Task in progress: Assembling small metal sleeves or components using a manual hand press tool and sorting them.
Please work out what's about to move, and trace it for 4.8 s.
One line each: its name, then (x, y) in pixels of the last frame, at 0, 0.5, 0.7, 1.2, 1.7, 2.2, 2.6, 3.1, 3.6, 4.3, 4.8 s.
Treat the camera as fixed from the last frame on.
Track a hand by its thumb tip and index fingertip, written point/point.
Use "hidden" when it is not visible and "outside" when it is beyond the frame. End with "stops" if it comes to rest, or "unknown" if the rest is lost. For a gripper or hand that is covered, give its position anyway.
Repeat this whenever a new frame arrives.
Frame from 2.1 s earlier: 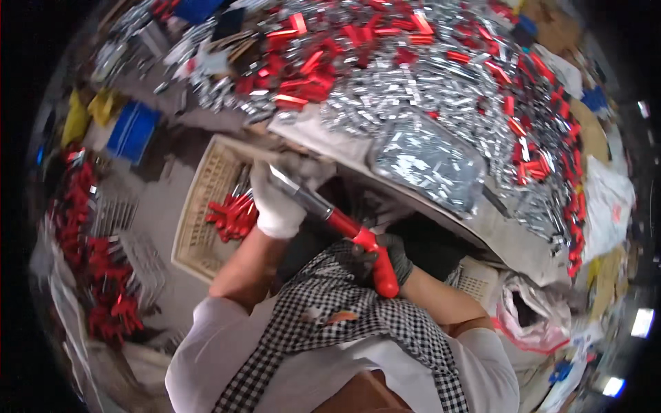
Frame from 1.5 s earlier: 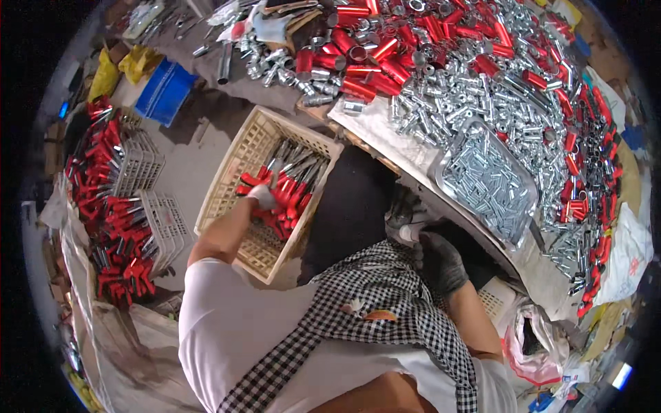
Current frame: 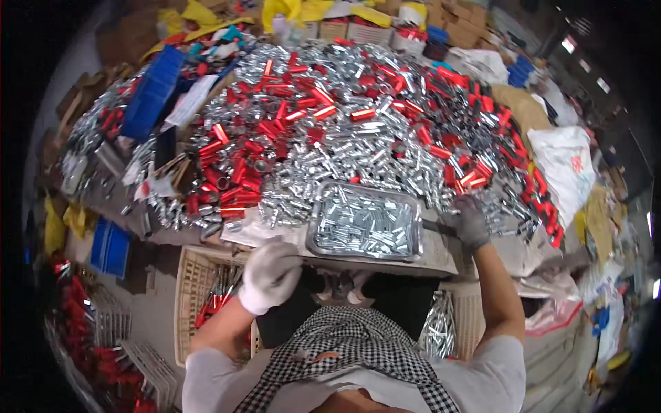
thin steel rod: hidden (411, 263) (433, 258) (413, 267) hidden hidden hidden hidden hidden hidden hidden
narrow steel barrel tube: hidden hidden hidden (380, 163) (357, 282) (369, 250) (372, 234) (376, 228) (394, 193) (411, 187) (426, 211)
left hand: (294, 266)/(298, 263) (390, 112)/(378, 99) (383, 109)/(373, 98) (386, 158)/(380, 150) (362, 299)/(362, 283) (293, 168)/(274, 148) (281, 126)/(268, 110) (284, 147)/(284, 143) (370, 202)/(371, 183) (354, 204)/(357, 193) (355, 195)/(350, 182)
right hand: (453, 217)/(454, 206) (434, 226)/(418, 224) (449, 232)/(433, 229) (425, 258)/(410, 248) (355, 307)/(357, 262) (376, 273)/(372, 258) (388, 254)/(374, 251) (389, 245)/(378, 247) (396, 202)/(383, 199) (408, 191)/(396, 194) (383, 230)/(398, 222)

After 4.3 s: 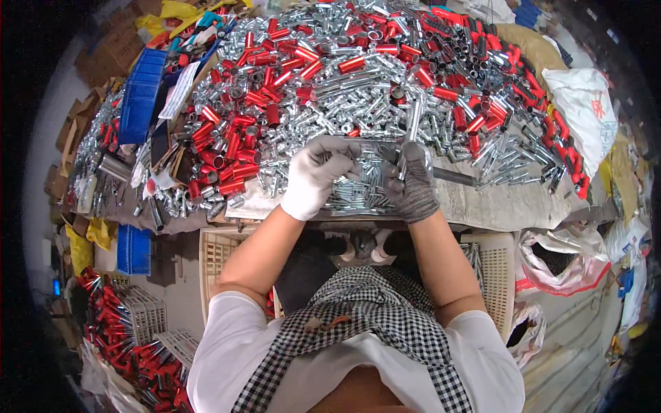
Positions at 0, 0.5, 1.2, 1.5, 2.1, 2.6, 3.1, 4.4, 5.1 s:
narrow steel barrel tube: (411, 134) (430, 160) (392, 149) (387, 153) (376, 226) (382, 193) (417, 195) (400, 212) (393, 231)
wide steel outer sleeve: hidden hidden hidden hidden hidden hidden (342, 91) (363, 143) (369, 221)
left hand: (346, 160)/(349, 148) (345, 151)/(337, 138) (348, 204)/(351, 190) (347, 206)/(354, 195) (358, 239)/(365, 217) (364, 168)/(373, 126) (327, 105)/(327, 90) (357, 158)/(360, 153) (377, 227)/(374, 224)
right hand: (408, 139)/(396, 144) (385, 185)/(400, 174) (396, 176)/(400, 164) (399, 177)/(403, 158) (390, 241)/(395, 217) (396, 222)/(396, 203) (428, 220)/(428, 197) (407, 231)/(407, 217) (389, 246)/(390, 223)

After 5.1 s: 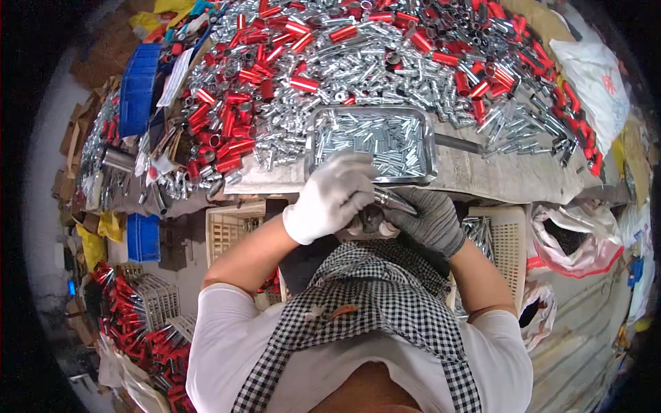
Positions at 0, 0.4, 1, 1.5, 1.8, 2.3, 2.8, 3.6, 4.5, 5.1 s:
narrow steel barrel tube: (390, 200) (380, 221) hidden hidden hidden hidden hidden hidden hidden hidden
wide steel outer sleeve: (362, 189) (360, 216) (377, 220) (390, 205) (446, 170) (485, 165) (421, 177) (383, 196) (344, 230) (362, 243)
red metal sleeve: (462, 83) (462, 83) (462, 83) (462, 83) (462, 83) (460, 78) (388, 130) (356, 159) (336, 194) (370, 208)
left hand: (370, 195)/(366, 193) (370, 234)/(367, 207) (368, 238)/(369, 216) (379, 214)/(385, 193) (437, 158)/(450, 132) (466, 119)/(452, 92) (370, 122)/(383, 102) (367, 181)/(349, 117) (322, 172)/(347, 169) (373, 226)/(384, 225)
right hand: (386, 216)/(388, 192) (386, 236)/(386, 209) (382, 235)/(385, 214) (406, 227)/(401, 191) (447, 203)/(443, 180) (484, 193)/(481, 181) (436, 215)/(427, 191) (389, 215)/(379, 194) (344, 255)/(336, 244) (393, 248)/(388, 240)

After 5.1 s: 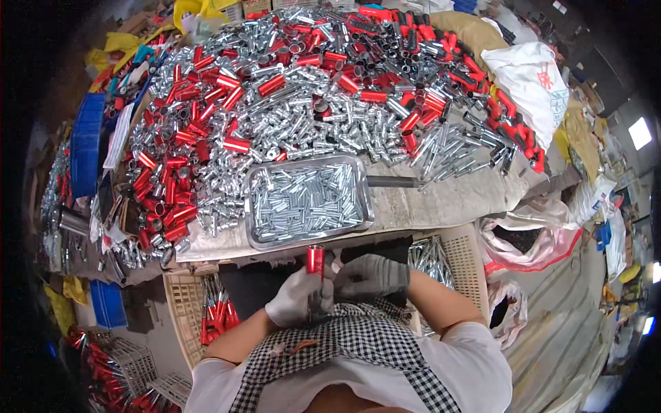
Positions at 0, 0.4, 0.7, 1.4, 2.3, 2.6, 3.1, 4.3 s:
wide steel outer sleeve: (314, 294) (315, 267) (305, 249) (284, 206) hidden hidden hidden hidden
red metal sleeve: (315, 262) (316, 231) (310, 211) (276, 140) (241, 108) (268, 117) (262, 122) (259, 110)
left hand: (321, 278)/(332, 274) (329, 254)/(326, 252) (329, 230)/(330, 228) (294, 167)/(295, 165) (243, 151)/(241, 135) (293, 148)/(295, 158) (285, 151)/(274, 151) (277, 148)/(276, 158)
right hand: (345, 294)/(339, 286) (416, 279)/(403, 277) (443, 288)/(441, 297) (492, 318)/(493, 318) (464, 322)/(472, 323) (465, 326)/(470, 321) (467, 329)/(471, 329) (465, 327)/(467, 325)

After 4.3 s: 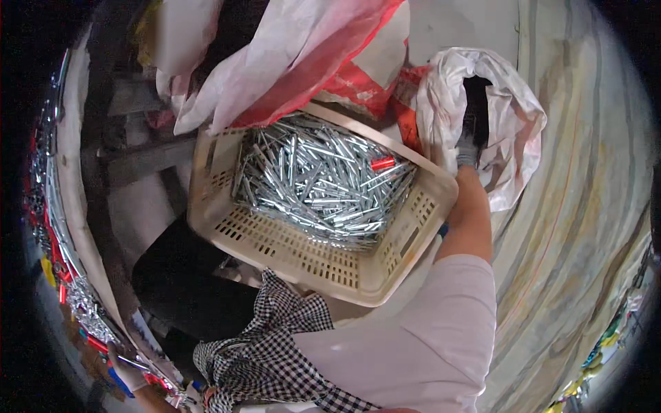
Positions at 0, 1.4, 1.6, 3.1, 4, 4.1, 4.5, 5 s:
wide steel outer sleeve: hidden (144, 336) (143, 358) hidden hidden hidden hidden hidden
red metal sleeve: (98, 345) (110, 327) (110, 354) (166, 375) (182, 387) (182, 387) (167, 375) (144, 363)
bunch of dark springs: hidden (548, 103) (554, 97) (81, 300) stops
left hand: (112, 344)/(117, 339) (124, 337)/(120, 325) (121, 351)/(122, 345) (176, 382)/(176, 379) (188, 389)/(185, 387) (188, 388)/(185, 387) (175, 378)/(166, 376) (152, 370)/(145, 363)
right hand: (460, 135)/(462, 129) (511, 97)/(523, 90) (527, 104)/(548, 85) (88, 299)/(55, 286) (163, 363)/(152, 356) (156, 371)/(147, 364) (161, 396)/(155, 390) (74, 290)/(58, 271)

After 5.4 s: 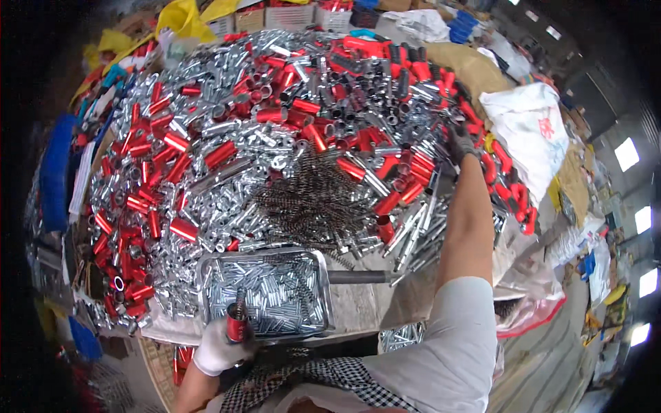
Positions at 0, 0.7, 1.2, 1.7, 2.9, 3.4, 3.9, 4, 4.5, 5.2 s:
wide steel outer sleeve: hidden hidden (246, 390) (245, 386) (251, 390) (209, 364) (216, 361) (218, 363) (226, 370) (161, 366)
red metal sleeve: (237, 324) (256, 344) (263, 392) (263, 388) (268, 392) (258, 375) (263, 370) (270, 380) (267, 375) (210, 381)
red pistol-grip handle: hidden (397, 293) (309, 390) (307, 390) (313, 392) (304, 396) (308, 387) (307, 373) (305, 383) (250, 399)
left hand: (252, 347)/(242, 342) (257, 359)/(251, 343) (254, 400)/(249, 388) (255, 396)/(247, 385) (264, 408)/(256, 393) (235, 371)/(230, 367) (246, 370)/(234, 363) (256, 393)/(252, 382) (248, 379)/(247, 373) (147, 345)/(160, 365)
right hand: (430, 141)/(431, 120) (402, 297)/(382, 257) (313, 394)/(287, 387) (308, 396)/(282, 388) (314, 392)/(277, 393) (290, 395)/(281, 377) (297, 390)/(286, 372) (298, 388)/(285, 370) (302, 387)/(287, 374) (248, 390)/(227, 373)

